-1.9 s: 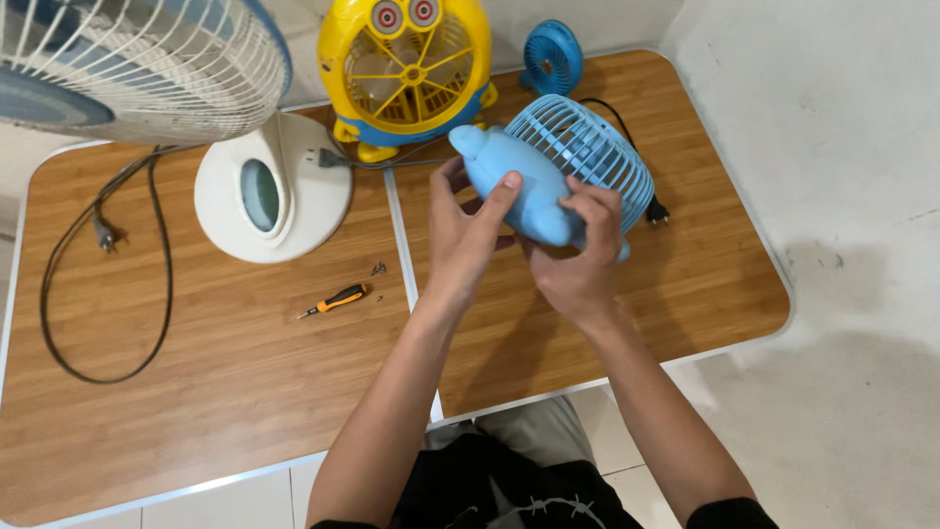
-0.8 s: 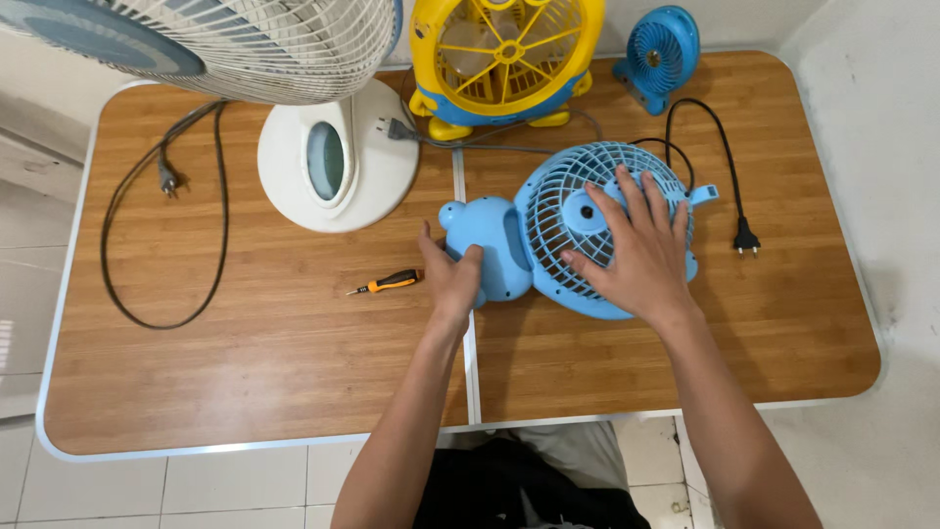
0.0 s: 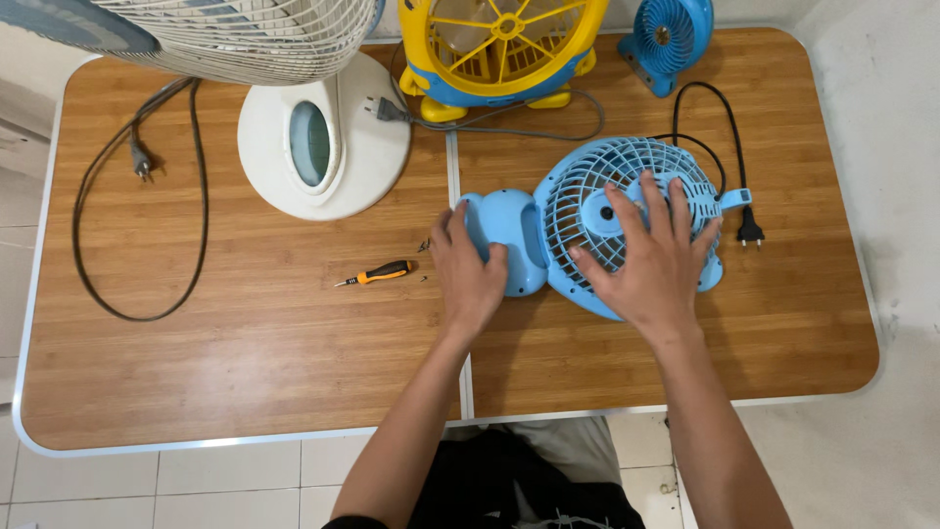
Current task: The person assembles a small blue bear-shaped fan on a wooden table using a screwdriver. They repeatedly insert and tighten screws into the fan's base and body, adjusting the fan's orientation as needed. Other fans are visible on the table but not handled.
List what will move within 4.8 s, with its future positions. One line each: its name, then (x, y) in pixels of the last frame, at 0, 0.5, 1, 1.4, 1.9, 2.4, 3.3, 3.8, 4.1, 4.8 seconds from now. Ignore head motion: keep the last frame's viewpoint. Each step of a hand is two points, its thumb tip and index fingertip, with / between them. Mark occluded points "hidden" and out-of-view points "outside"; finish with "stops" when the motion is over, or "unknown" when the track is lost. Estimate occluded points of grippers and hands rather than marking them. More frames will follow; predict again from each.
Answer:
light blue bear-shaped fan: (599, 231) (598, 229) (600, 238) (602, 238) (614, 243) stops
orange and black screwdriver: (378, 273) (378, 273) (378, 273) (378, 273) (398, 263) (399, 258) (477, 227) (459, 225) (451, 212) (467, 199)
small dark screw: (425, 278) (425, 278) (425, 278) hidden hidden hidden hidden hidden (486, 210) (489, 222)
left hand: (494, 246)/(458, 205) (491, 223)/(482, 198) (491, 223)/(483, 196) (422, 251)/(414, 222) (386, 275)/(380, 249) (384, 270)/(378, 252) (474, 243)/(468, 222) (457, 240)/(451, 217) (449, 227)/(439, 205) (470, 203)/(456, 185)
right hand: (572, 254)/(608, 194) (499, 221)/(487, 196) (504, 227)/(490, 204) (503, 231)/(485, 213) (431, 294)/(423, 281) (428, 270)/(429, 256) (515, 242)/(516, 237) (500, 248)/(501, 243) (486, 218)/(483, 209) (489, 223)/(485, 214)

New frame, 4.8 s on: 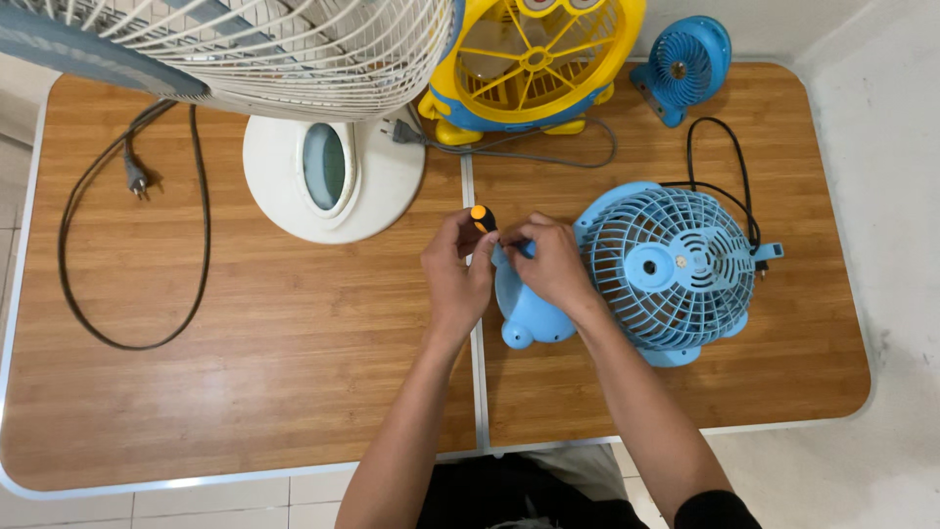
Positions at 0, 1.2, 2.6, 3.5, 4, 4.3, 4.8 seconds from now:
orange and black screwdriver: (483, 222) (512, 229) (516, 215) (524, 215) (516, 220) (516, 223) (525, 219)
left hand: (494, 232)/(480, 214) (512, 240)/(504, 217) (515, 230)/(505, 207) (528, 234)/(502, 209) (519, 233)/(513, 210) (517, 234)/(523, 215) (529, 228)/(510, 211)
right hand: (508, 249)/(505, 240) (507, 247)/(510, 234) (498, 225)/(519, 199) (508, 228)/(525, 212) (519, 218)/(500, 211) (516, 225)/(508, 212) (513, 234)/(521, 211)

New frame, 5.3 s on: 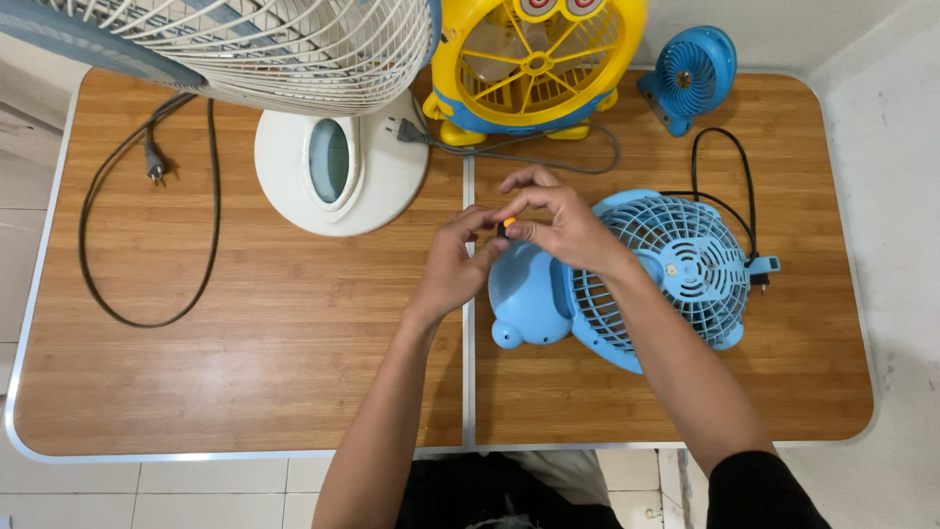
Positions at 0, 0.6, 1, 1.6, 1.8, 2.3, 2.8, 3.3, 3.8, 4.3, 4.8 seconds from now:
left hand: (509, 245)/(511, 215) (510, 231)/(492, 214) (510, 243)/(513, 216) (507, 238)/(498, 215) (505, 241)/(507, 213) (514, 231)/(489, 214) (503, 238)/(496, 219) (511, 250)/(496, 208) (510, 242)/(500, 220) (519, 238)/(502, 214) (513, 243)/(496, 223)

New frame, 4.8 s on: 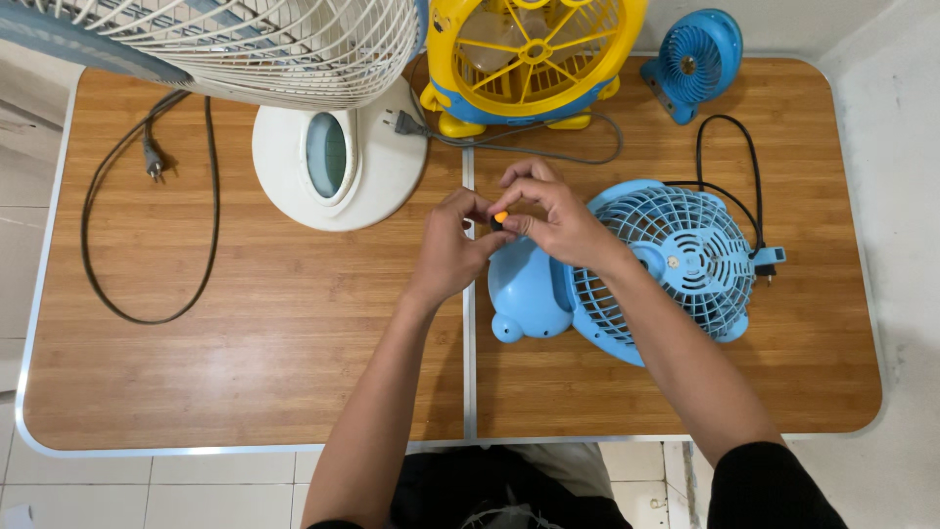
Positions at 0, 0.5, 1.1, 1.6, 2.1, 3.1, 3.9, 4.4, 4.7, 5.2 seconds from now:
orange and black screwdriver: (499, 222) (502, 215) (511, 215) (500, 218) (490, 208) (496, 255) (423, 252) (410, 259) stops
left hand: (512, 236)/(494, 217) (514, 224)/(497, 206) (515, 239)/(502, 197) (512, 234)/(499, 212) (502, 226)/(497, 197) (502, 267)/(495, 241) (420, 265)/(414, 239) (422, 280)/(402, 249) (411, 279)/(402, 249) (413, 276)/(399, 249)
right hand: (501, 227)/(496, 214) (501, 223)/(503, 206) (497, 227)/(516, 207) (503, 220)/(497, 212) (506, 202)/(502, 188) (525, 271)/(524, 248) (497, 267)/(492, 258) (439, 275)/(433, 258) (432, 270)/(429, 259) (424, 269)/(427, 263)

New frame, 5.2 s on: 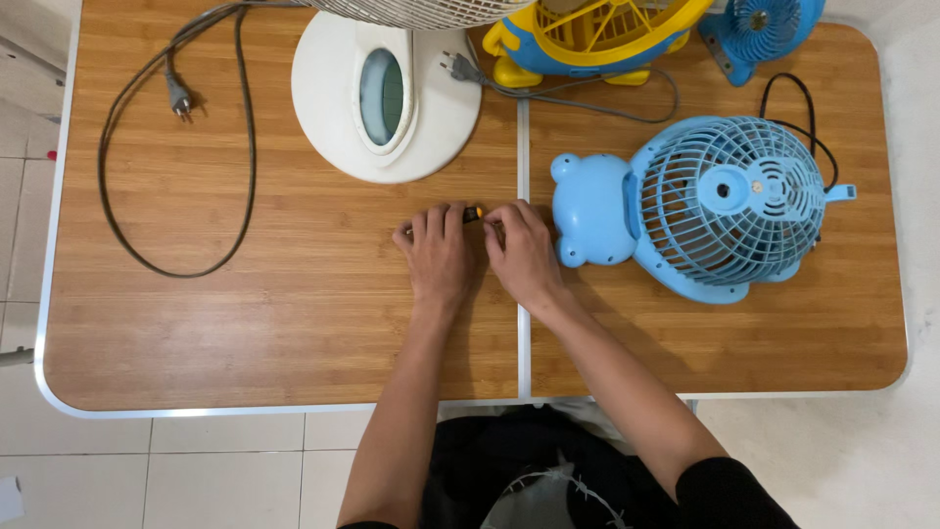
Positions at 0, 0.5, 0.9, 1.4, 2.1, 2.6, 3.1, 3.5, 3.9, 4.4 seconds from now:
orange and black screwdriver: (466, 215) (470, 210) (563, 223) (580, 226) (601, 232) (597, 234) (595, 236) (593, 238) (598, 239) (611, 238)
small dark screw: hidden (540, 233) (579, 245) (590, 251) hidden hidden hidden hidden hidden hidden
left hand: (470, 234)/(458, 205) (486, 218)/(464, 190) (582, 229)/(560, 193) (597, 234)/(578, 199) (607, 245)/(616, 210) (604, 246)/(613, 216) (601, 248)/(609, 219) (593, 252)/(604, 223) (590, 250)/(603, 226) (603, 249)/(609, 213)
right hand: (488, 226)/(491, 220) (543, 238)/(543, 230) (583, 250)/(590, 244) (591, 256)/(598, 250) (577, 260)/(583, 250) (576, 259)/(583, 250) (576, 260)/(583, 251) (617, 244)/(613, 226) (622, 239)/(601, 218) (605, 246)/(625, 233)

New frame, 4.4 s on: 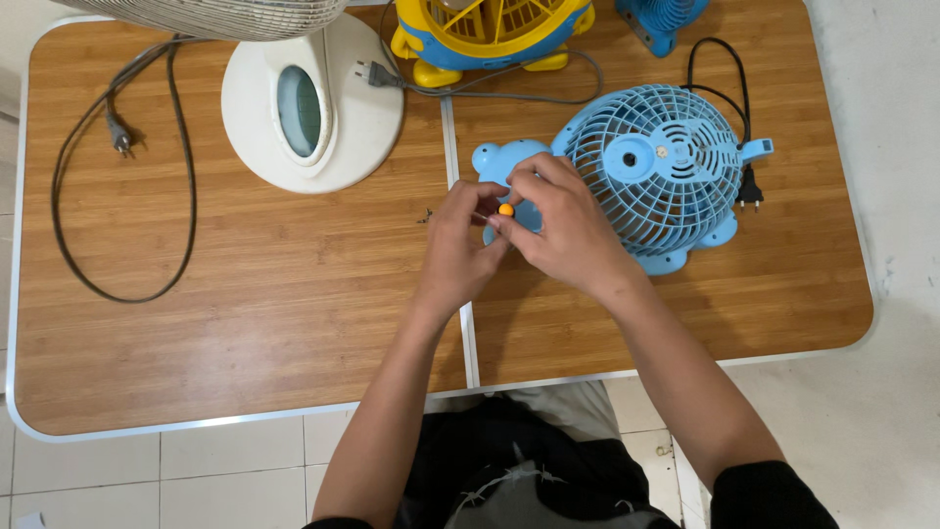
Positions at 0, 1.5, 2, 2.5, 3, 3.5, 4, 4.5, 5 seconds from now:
left hand: (505, 227)/(501, 191) (510, 237)/(495, 197) (512, 231)/(507, 206) (515, 231)/(490, 210) (512, 233)/(509, 208) (509, 229)/(493, 213) (517, 239)/(496, 202) (515, 232)/(516, 206) (505, 229)/(495, 207)
right hand: (494, 222)/(511, 207) (499, 229)/(512, 213) (510, 212)/(494, 201) (496, 222)/(507, 211) (506, 222)/(499, 215) (489, 230)/(496, 211) (490, 219)/(515, 208) (502, 218)/(488, 215) (503, 214)/(483, 202)

